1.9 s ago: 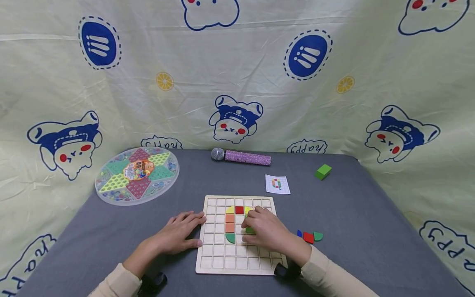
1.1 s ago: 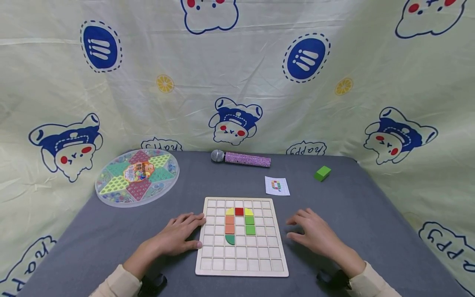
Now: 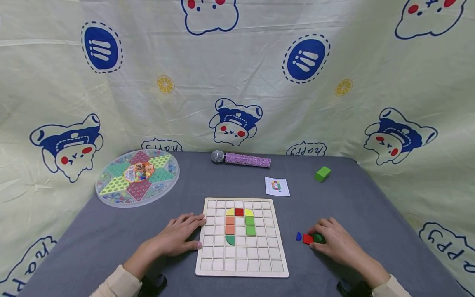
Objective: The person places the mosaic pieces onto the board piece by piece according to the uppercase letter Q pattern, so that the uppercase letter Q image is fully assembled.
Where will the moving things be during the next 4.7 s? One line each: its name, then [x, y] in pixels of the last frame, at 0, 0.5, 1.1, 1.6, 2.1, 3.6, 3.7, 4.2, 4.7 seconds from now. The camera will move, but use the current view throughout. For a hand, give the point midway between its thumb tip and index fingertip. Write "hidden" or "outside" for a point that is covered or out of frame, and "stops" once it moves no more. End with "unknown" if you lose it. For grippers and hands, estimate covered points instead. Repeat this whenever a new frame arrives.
red square mosaic piece: [307, 239] [308, 239] [308, 238] [294, 235] [263, 240] [241, 240] stops
right hand: [316, 238] [318, 239] [317, 238] [304, 234] [275, 239] [253, 239] [253, 239] [253, 238] [263, 236]

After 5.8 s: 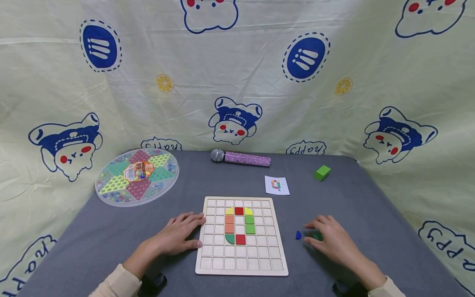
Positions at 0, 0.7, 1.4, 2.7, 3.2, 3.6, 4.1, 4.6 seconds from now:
dark green quarter-circle mosaic piece: [317, 236] [317, 238] [318, 239] [270, 241] [256, 239] [252, 239] stops
right hand: [311, 232] [320, 237] [321, 239] [276, 240] [262, 239] [258, 238] stops

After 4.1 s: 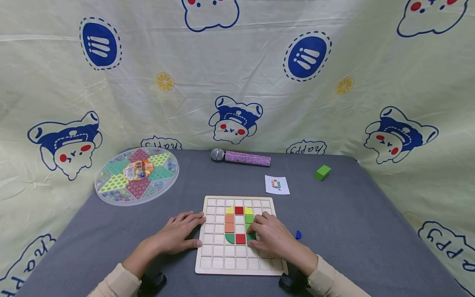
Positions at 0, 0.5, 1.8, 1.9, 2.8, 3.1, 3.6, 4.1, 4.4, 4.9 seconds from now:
blue semicircle mosaic piece: [298, 235] [298, 235] [298, 235] [298, 235] [298, 236] [298, 238] [298, 238] [299, 240] [293, 241] [273, 245]
right hand: [256, 237] [256, 237] [292, 232] [295, 233] [307, 238] [308, 240] [304, 237] [305, 238] [301, 238] [280, 242]

